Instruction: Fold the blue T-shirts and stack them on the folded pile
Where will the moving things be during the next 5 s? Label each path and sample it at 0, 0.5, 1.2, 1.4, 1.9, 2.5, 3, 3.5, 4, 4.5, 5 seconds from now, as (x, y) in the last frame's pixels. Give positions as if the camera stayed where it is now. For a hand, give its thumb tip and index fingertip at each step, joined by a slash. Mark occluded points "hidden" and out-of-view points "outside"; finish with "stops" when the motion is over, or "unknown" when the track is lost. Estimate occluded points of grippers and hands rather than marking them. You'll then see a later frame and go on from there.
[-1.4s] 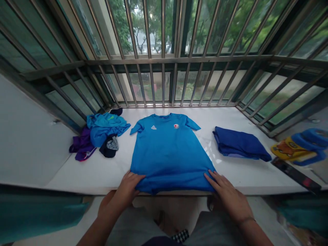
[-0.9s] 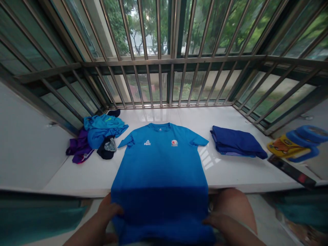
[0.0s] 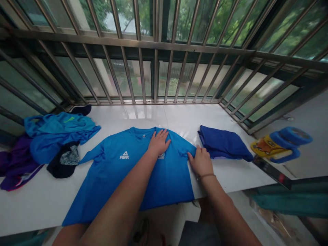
left hand: (170, 140)/(169, 132) (170, 139)/(168, 131) (170, 139)/(168, 131) (170, 139)/(168, 131) (167, 139)/(169, 132) (169, 141)/(168, 139) (161, 136)/(166, 134) (102, 153)/(100, 150) (96, 142)/(91, 148) (107, 167)/(104, 153) (93, 182)/(104, 176)
right hand: (190, 152)/(194, 149) (195, 135)/(193, 142) (193, 139)/(195, 140) (193, 138)/(194, 141) (175, 147)/(172, 144) (184, 166)/(180, 162) (186, 179)/(182, 169) (186, 177)/(185, 170) (124, 187)/(122, 177) (121, 157)/(130, 151) (129, 162)/(120, 152)

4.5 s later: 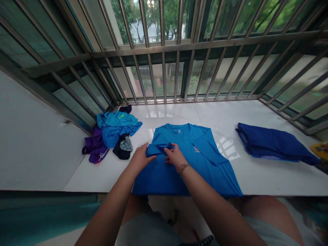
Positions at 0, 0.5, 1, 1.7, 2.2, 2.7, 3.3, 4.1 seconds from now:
left hand: (154, 155)/(150, 144) (146, 166)/(154, 162) (142, 160)/(146, 158) (140, 161)/(145, 159) (139, 160)/(142, 158) (142, 161)/(145, 160) (140, 158)/(144, 160) (140, 158)/(143, 158)
right hand: (164, 147)/(169, 144) (171, 153)/(163, 143) (173, 154)/(168, 155) (156, 132)/(157, 132) (152, 129)/(154, 127) (152, 131)/(152, 129) (152, 129)/(150, 128) (150, 129)/(151, 128)

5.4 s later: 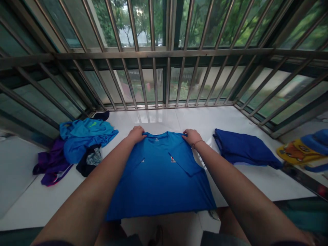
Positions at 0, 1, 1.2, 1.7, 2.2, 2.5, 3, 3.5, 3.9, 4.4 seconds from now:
blue T-shirt with white logos: (160, 174) (157, 184) (157, 183) (160, 174) (160, 181) stops
left hand: (146, 136)/(145, 134) (129, 158)/(131, 153) (131, 161)/(130, 156) (133, 130)/(132, 129) (121, 174)/(125, 172) (121, 178)/(126, 174) (120, 176)/(123, 174) (121, 164)/(121, 161) (123, 158)/(125, 154) (123, 159)/(125, 156)
right hand: (183, 136)/(184, 134) (190, 155)/(189, 153) (188, 156)/(185, 152) (191, 128)/(190, 126) (199, 174)/(194, 173) (201, 174)/(196, 171) (206, 159)/(205, 156) (205, 147)/(203, 145) (200, 163)/(202, 160) (201, 154)/(204, 152)

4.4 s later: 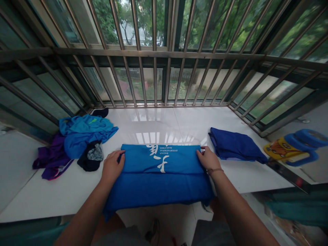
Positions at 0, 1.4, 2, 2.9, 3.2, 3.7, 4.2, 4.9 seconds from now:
blue T-shirt with white logos: (160, 176) (161, 176) (161, 177) (161, 177) (162, 177) (164, 152) (164, 154) (163, 167)
left hand: (124, 154)/(125, 152) (132, 170)/(131, 166) (126, 176)/(129, 175) (142, 152)/(141, 144) (131, 153)/(130, 151) (129, 140)/(128, 140) (130, 172)/(127, 171) (107, 194)/(119, 191)
right hand: (197, 151)/(200, 149) (190, 173)/(188, 167) (199, 176)/(191, 173) (177, 153)/(180, 144) (191, 152)/(190, 147) (200, 139)/(196, 135) (203, 157)/(203, 154) (212, 176)/(208, 177)

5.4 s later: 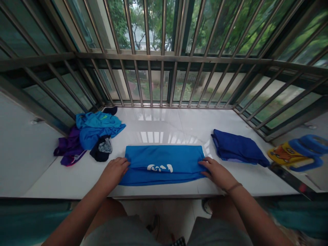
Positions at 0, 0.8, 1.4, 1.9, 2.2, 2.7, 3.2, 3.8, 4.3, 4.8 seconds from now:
blue T-shirt with white logos: (165, 164) (166, 165) (167, 164) (166, 166) (167, 167) (167, 169) (175, 168) (161, 171) stops
left hand: (127, 167)/(130, 165) (124, 175)/(129, 172) (129, 158)/(128, 161) (125, 179)/(129, 179) (125, 178)/(128, 177) (124, 186)/(128, 182) (116, 159)/(116, 157) (114, 160)/(115, 159) (138, 172)/(136, 170) (144, 164)/(148, 155)
right hand: (203, 170)/(199, 164) (207, 169)/(204, 166) (200, 146)/(198, 147) (210, 169)/(203, 166) (210, 166)/(204, 163) (215, 168)/(213, 166) (213, 155)/(216, 158) (143, 185)/(137, 175) (139, 202)/(135, 197) (172, 152)/(179, 153)

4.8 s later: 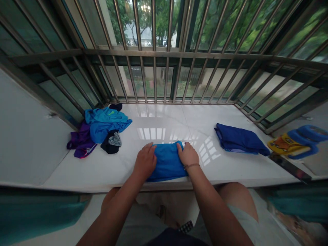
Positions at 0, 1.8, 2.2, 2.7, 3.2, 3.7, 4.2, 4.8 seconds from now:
blue T-shirt with white logos: (168, 162) (245, 138) stops
left hand: (154, 155)/(157, 147) (154, 158)/(154, 155) (153, 158)/(151, 150) (147, 153)/(147, 148) (114, 138)/(106, 135) (115, 121)/(110, 118) (112, 110)/(115, 112) (135, 134)/(131, 131)
right hand: (179, 144)/(185, 145) (254, 129)/(261, 131) (202, 165)/(203, 157) (204, 165)/(202, 159) stops

